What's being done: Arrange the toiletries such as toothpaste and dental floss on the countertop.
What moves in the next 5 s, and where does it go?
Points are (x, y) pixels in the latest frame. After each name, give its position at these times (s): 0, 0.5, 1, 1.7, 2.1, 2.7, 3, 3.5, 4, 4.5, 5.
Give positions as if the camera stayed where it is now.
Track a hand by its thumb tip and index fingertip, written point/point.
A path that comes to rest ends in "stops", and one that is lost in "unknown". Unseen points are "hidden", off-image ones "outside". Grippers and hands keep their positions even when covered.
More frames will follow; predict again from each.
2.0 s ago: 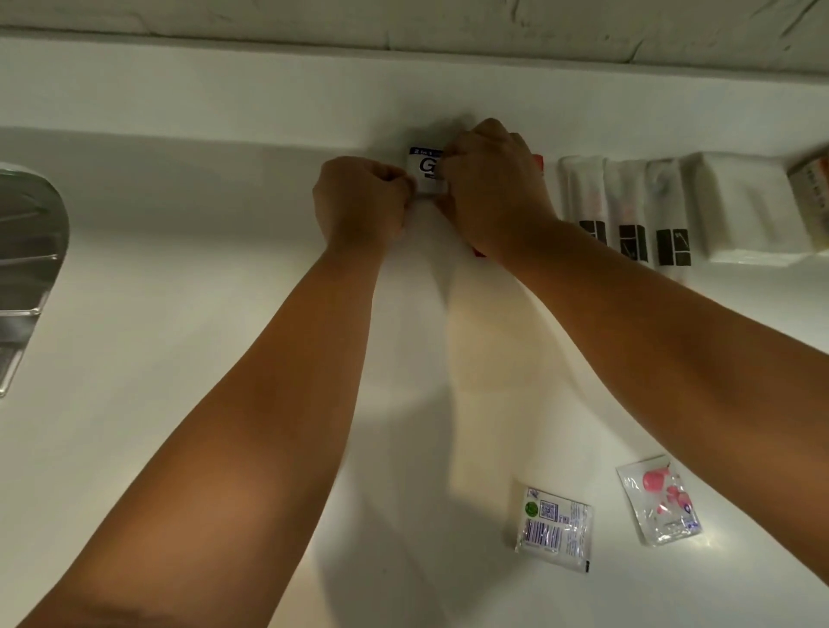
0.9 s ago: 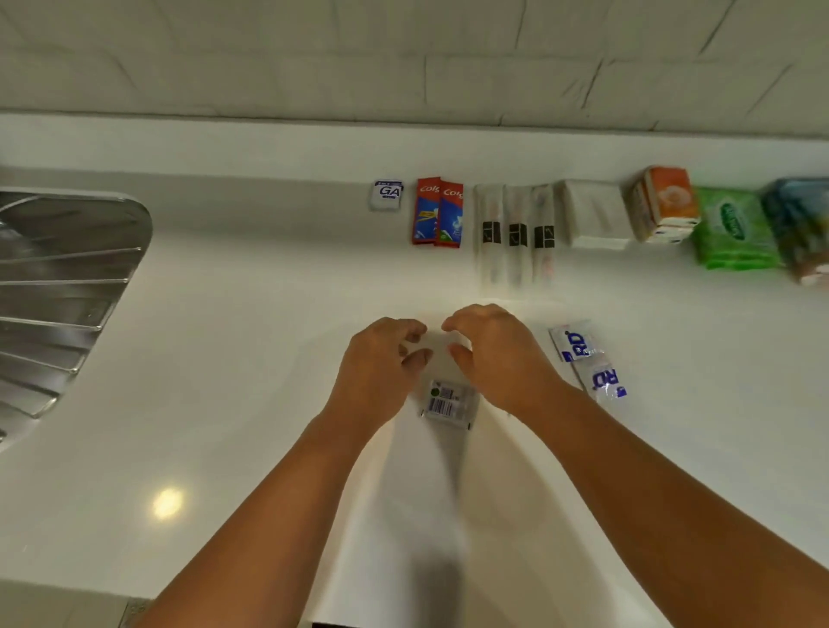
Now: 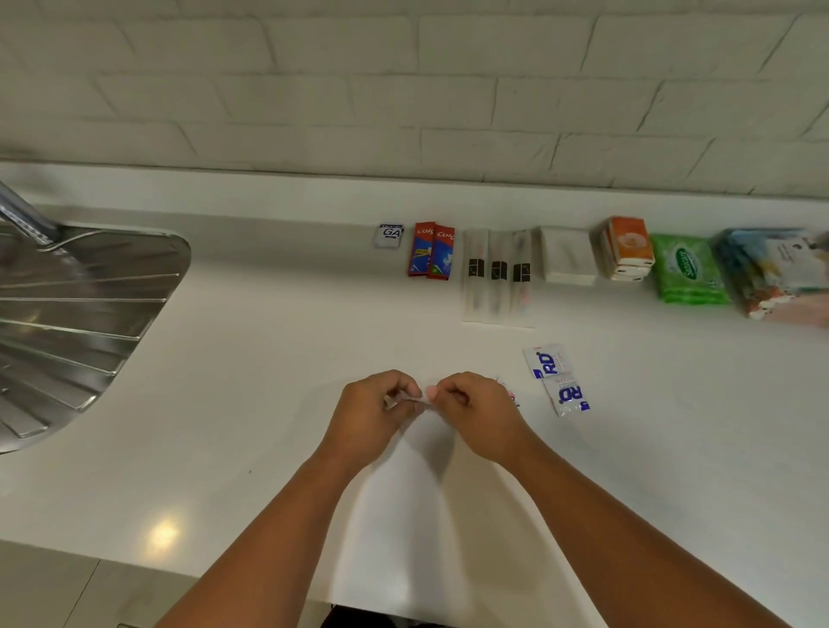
white GA sachet: (413, 400) (380, 372) (361, 334) (356, 232) (363, 234) stops
pink and white sachet: (510, 398) (510, 398) (510, 398) hidden hidden hidden hidden (492, 394) (493, 383) (430, 334) (358, 259)
left hand: (417, 404)/(419, 400) (352, 347)/(366, 333) (342, 328)/(342, 323) (351, 243)/(349, 244) (351, 236)/(351, 246) (364, 246)/(362, 251) (423, 312)/(420, 306) (495, 414)/(478, 377) (489, 373)/(481, 379) (414, 336)/(419, 330) (346, 267)/(349, 264)
right hand: (432, 389)/(436, 406) (393, 368)/(386, 370) (363, 319)/(354, 313) (379, 245)/(382, 232) (389, 239)/(390, 231) (387, 267)/(392, 256) (456, 326)/(457, 313) (511, 419)/(512, 397) (498, 388)/(501, 389) (437, 329)/(436, 331) (391, 251)/(395, 242)

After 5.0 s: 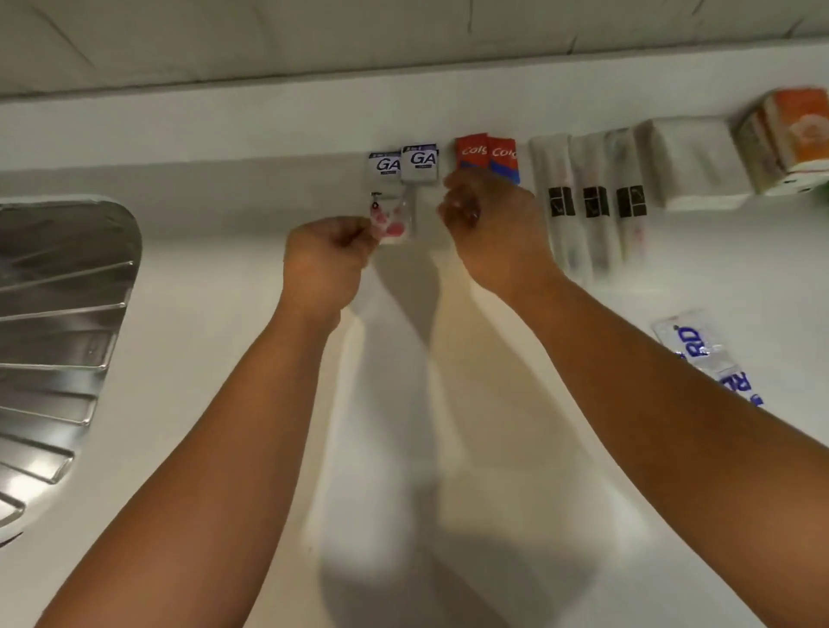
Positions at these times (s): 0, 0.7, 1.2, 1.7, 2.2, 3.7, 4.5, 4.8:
pink and white sachet: (391, 216) (382, 166) (376, 167) (385, 169) (385, 169) (385, 169) hidden hidden
white RD sachet: (736, 386) (736, 386) (736, 386) (736, 386) (719, 382) (543, 335) (370, 164) (377, 163)
left hand: (376, 231)/(381, 227) (374, 170)/(367, 185) (356, 173)/(356, 177) (518, 267)/(512, 258) (714, 402)/(690, 360) (515, 370)/(526, 360) (360, 175)/(360, 179) (364, 166)/(360, 167)
right hand: (448, 201)/(448, 183) (402, 171)/(404, 141) (401, 178)/(410, 147) (570, 303)/(572, 268) (766, 399)/(768, 363) (555, 321)/(533, 296) (399, 186)/(411, 141) (397, 180)/(400, 148)

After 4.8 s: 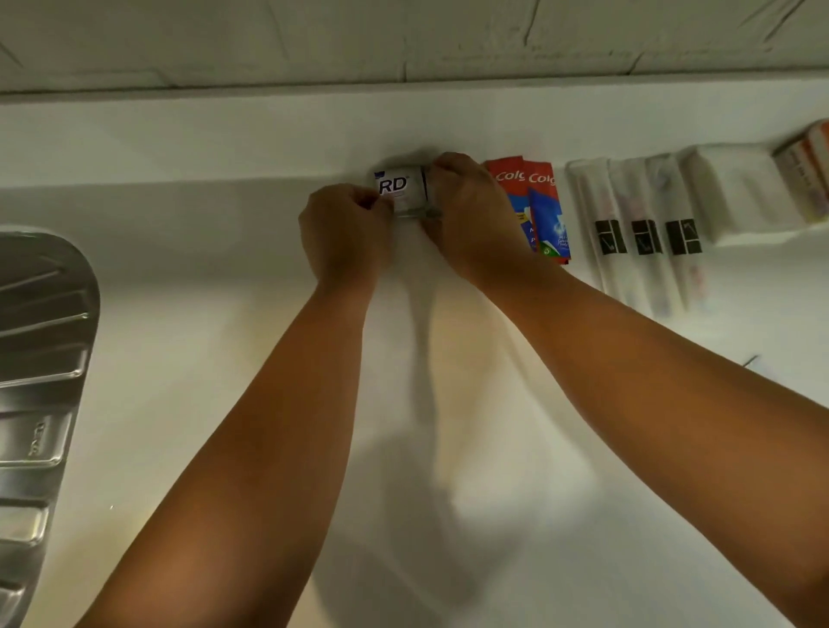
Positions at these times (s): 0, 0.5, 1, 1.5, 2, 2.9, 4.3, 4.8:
white RD sachet: (756, 366) (756, 366) (756, 366) (756, 366) (762, 381) (771, 407) (455, 191) (443, 187)
left hand: (386, 194)/(379, 193) (400, 199)/(388, 178) (399, 203)/(391, 188) (440, 244)/(434, 226) (687, 390)/(667, 362) (782, 418)/(786, 394) (448, 215)/(458, 221) (444, 203)/(455, 227)
right hand: (426, 210)/(428, 172) (425, 200)/(425, 181) (429, 195)/(427, 178) (490, 242)/(497, 208) (753, 391)/(743, 351) (813, 409)/(787, 379) (486, 210)/(475, 181) (451, 205)/(450, 187)

